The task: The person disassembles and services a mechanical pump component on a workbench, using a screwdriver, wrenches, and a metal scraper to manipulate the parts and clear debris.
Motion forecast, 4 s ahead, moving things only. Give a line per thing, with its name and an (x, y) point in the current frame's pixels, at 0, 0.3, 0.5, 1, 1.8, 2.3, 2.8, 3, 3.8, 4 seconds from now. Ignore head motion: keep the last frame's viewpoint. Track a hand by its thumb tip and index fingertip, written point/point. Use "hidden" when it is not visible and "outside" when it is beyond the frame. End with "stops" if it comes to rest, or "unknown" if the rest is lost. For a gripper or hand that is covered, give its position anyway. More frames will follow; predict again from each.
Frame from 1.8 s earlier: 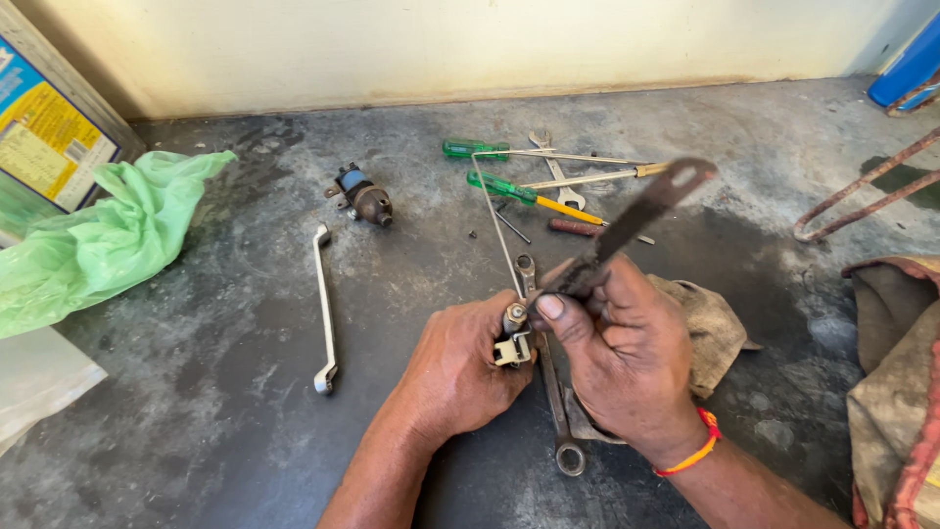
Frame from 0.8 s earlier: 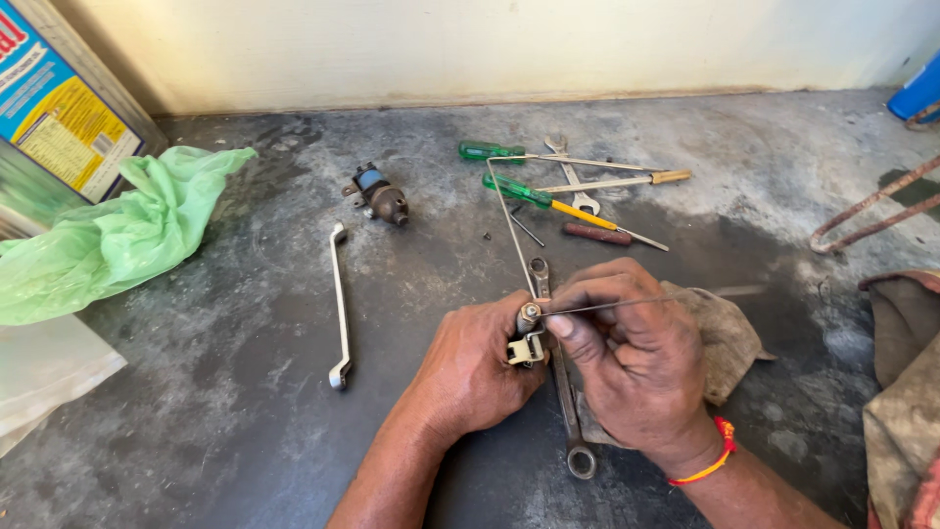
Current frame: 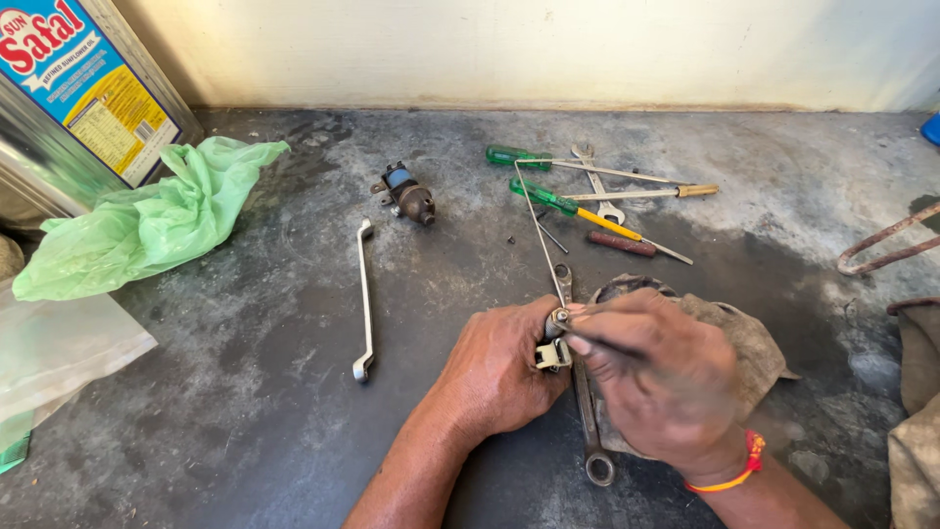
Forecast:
flat metal scraper blade: (632, 351) (619, 384) (672, 363) (697, 264) (682, 261) (675, 255) (666, 255) (665, 251) stops
left hand: (567, 358)/(558, 331) (566, 356)/(555, 331) (558, 364)/(556, 333) (581, 387)/(567, 341) (591, 350)/(562, 328) (585, 341)/(556, 332) stops
right hand: (571, 338)/(583, 319) (564, 343)/(566, 322) (573, 332)/(572, 313) (605, 310)/(605, 287) (596, 313)/(595, 292) (594, 316)/(595, 292) (576, 315)/(579, 290) (581, 311)/(586, 282) (581, 306)/(586, 291) (581, 308)/(584, 292)

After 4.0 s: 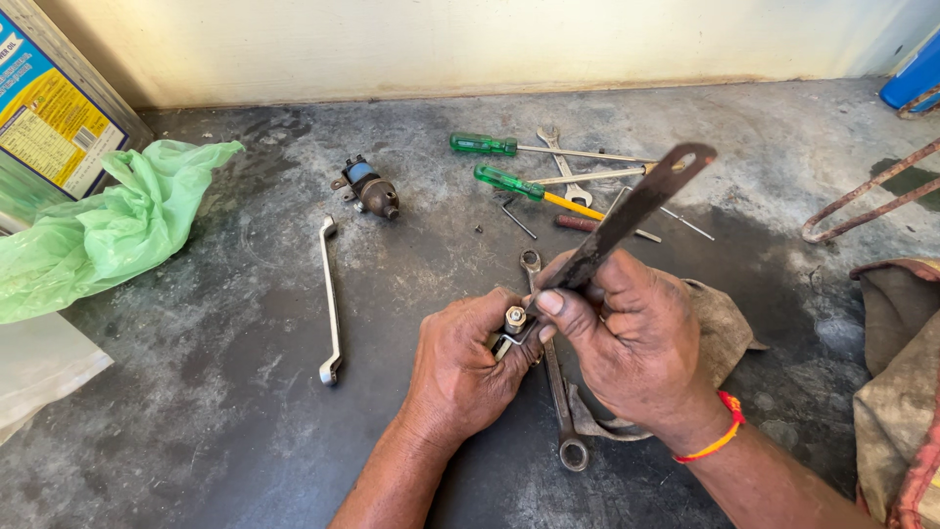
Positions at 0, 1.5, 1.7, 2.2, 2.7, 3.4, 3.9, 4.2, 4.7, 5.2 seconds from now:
flat metal scraper blade: (620, 226) (606, 258) (607, 263) (608, 272) (612, 250) (594, 282) (610, 252) (645, 234) (611, 217) (613, 220)
left hand: (554, 328)/(522, 323) (548, 327)/(517, 327) (550, 330)/(518, 326) (547, 327)/(515, 322) (548, 325)/(519, 324) (552, 323)/(510, 333) (554, 333)/(515, 332) (555, 343)/(521, 335) (554, 345)/(509, 355) (555, 348)/(518, 352)
right hand: (542, 296)/(545, 280) (534, 314)/(540, 295) (530, 312)/(540, 288) (530, 313)/(538, 296) (533, 311)/(539, 288) (527, 318)/(530, 301) (541, 317)/(544, 303) (568, 296)/(564, 270) (548, 308)/(546, 288) (549, 306)/(551, 285)

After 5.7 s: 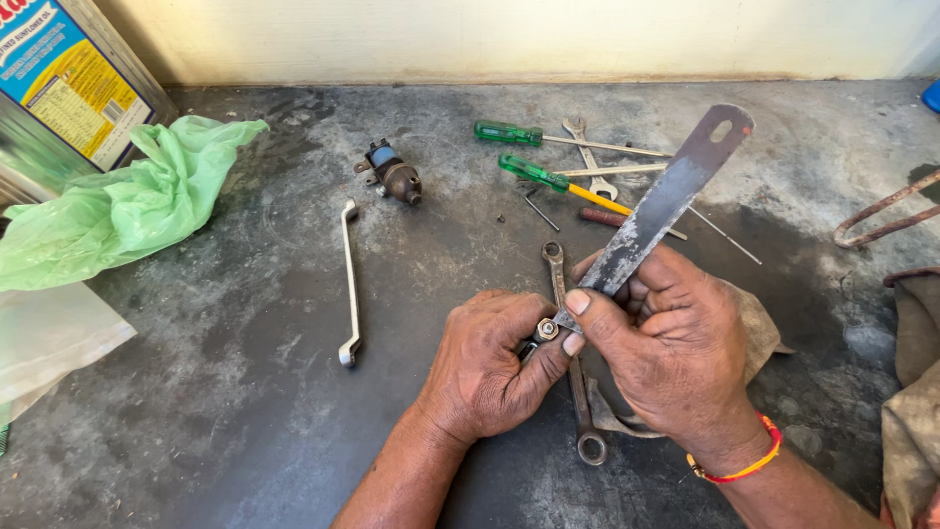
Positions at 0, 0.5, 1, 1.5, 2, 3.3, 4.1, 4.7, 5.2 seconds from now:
flat metal scraper blade: (656, 213) (651, 210) (606, 210) (630, 213) (589, 237) (606, 430) (603, 425) (600, 419) (607, 416)
pump component with bent wire rod: (543, 334) (544, 335) (544, 342) (554, 341) (548, 348) (550, 332) (553, 333) (551, 321) (556, 318)
left hand: (587, 339)/(543, 345) (584, 342)/(543, 343) (586, 347)/(565, 333) (592, 351)/(563, 335) (595, 357)/(589, 318) (580, 344)/(550, 337) (585, 347)/(554, 340) (579, 332)/(548, 333) (572, 344)/(559, 312)
right hand: (576, 297)/(576, 275) (569, 304)/(572, 281) (557, 319)/(556, 300) (560, 316)/(552, 301) (561, 336)/(561, 316) (553, 400)/(580, 383) (556, 404)/(564, 378) (558, 386)/(563, 358) (563, 381)/(569, 356)

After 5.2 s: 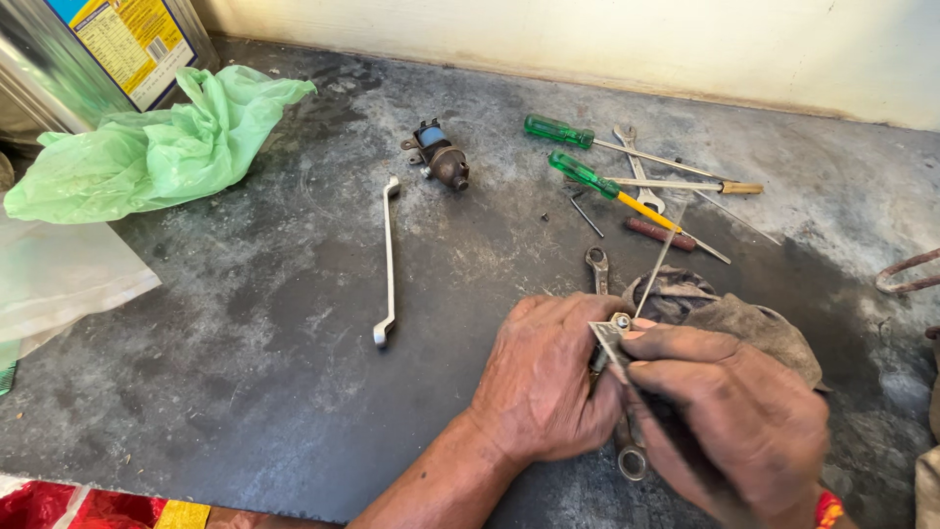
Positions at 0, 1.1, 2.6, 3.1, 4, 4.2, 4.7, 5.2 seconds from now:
flat metal scraper blade: (679, 433) (689, 432) (692, 433) (692, 433) (684, 431) (685, 435) (733, 416) (815, 317)
left hand: (635, 354)/(620, 319) (636, 355)/(628, 294) (632, 350)/(631, 291) (639, 350)/(631, 293) (639, 349)/(633, 291) stops
right hand: (627, 391)/(643, 367) (631, 380)/(658, 367) (638, 382)/(656, 362) (638, 380)/(656, 362) (634, 373)/(656, 363) (631, 382)/(650, 364) (661, 349)/(685, 343) (713, 322)/(706, 307)

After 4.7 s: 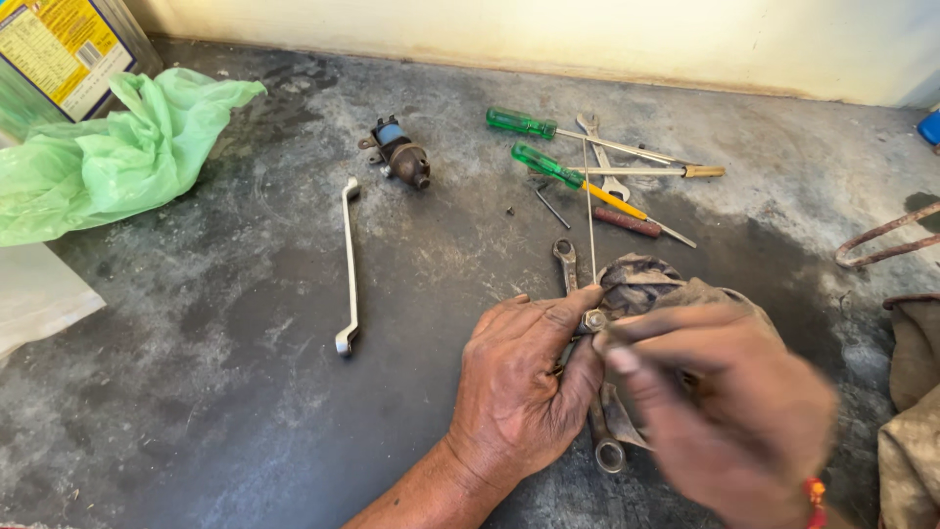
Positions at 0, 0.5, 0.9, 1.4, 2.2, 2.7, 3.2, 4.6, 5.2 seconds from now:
flat metal scraper blade: (698, 411) (774, 301) (775, 299) (778, 300) (703, 198) (718, 206) (655, 195) (660, 209) (664, 223)
pump component with bent wire rod: (590, 323) (588, 322) (592, 321) (591, 322) (589, 325) (576, 336) (577, 345) stops
left hand: (602, 342)/(591, 284) (596, 337)/(593, 279) (596, 339)/(596, 277) (596, 337)/(596, 274) (607, 335)/(587, 305) (613, 360)/(593, 321) (610, 363)/(586, 323) stops
right hand: (624, 346)/(647, 339) (677, 313)/(670, 298) (647, 317)/(655, 300) (632, 310)/(644, 305) (645, 304)/(645, 267) (640, 298)/(633, 268) (616, 311)/(605, 283) (610, 314)/(615, 293) (608, 315)/(608, 297)

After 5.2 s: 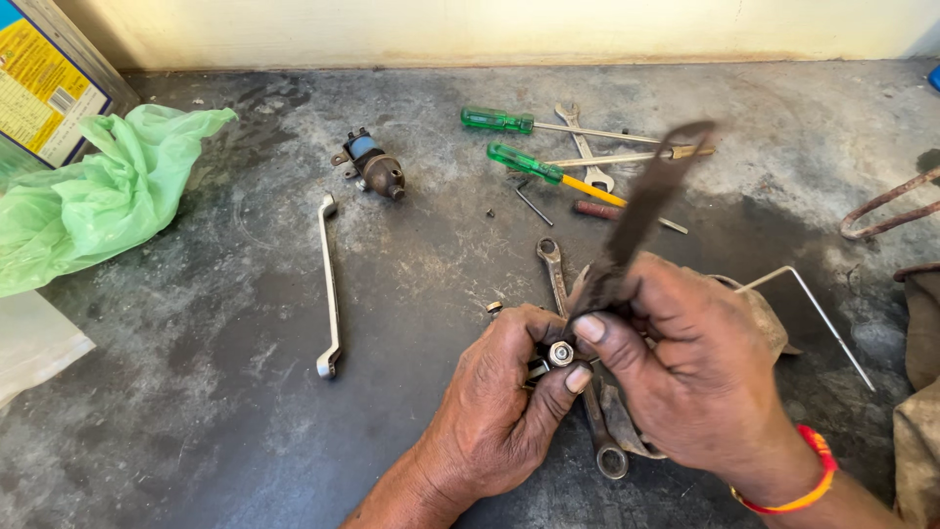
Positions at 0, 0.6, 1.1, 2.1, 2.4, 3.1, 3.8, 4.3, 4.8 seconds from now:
flat metal scraper blade: (634, 223) (665, 249) (691, 270) (720, 299) (719, 327) (747, 238) (758, 327) (655, 404) (603, 432)
pump component with bent wire rod: (555, 357) (556, 354) (558, 355) (560, 357) (558, 359) (538, 346) (521, 345) (515, 347) (507, 341)
left hand: (588, 370)/(563, 338) (587, 367)/(568, 338) (591, 367)/(572, 341) (589, 372)/(568, 345) (592, 377)/(566, 345) (585, 349)/(546, 331) (553, 359)/(535, 313) (550, 355)/(527, 318) (547, 348)/(530, 304)
right hand: (584, 323)/(583, 305) (588, 333)/(585, 312) (594, 336)/(595, 317) (594, 345)/(599, 324) (592, 355)/(599, 337) (683, 342)/(696, 303) (639, 344)/(640, 313) (577, 380)/(594, 359) (556, 394)/(564, 379)

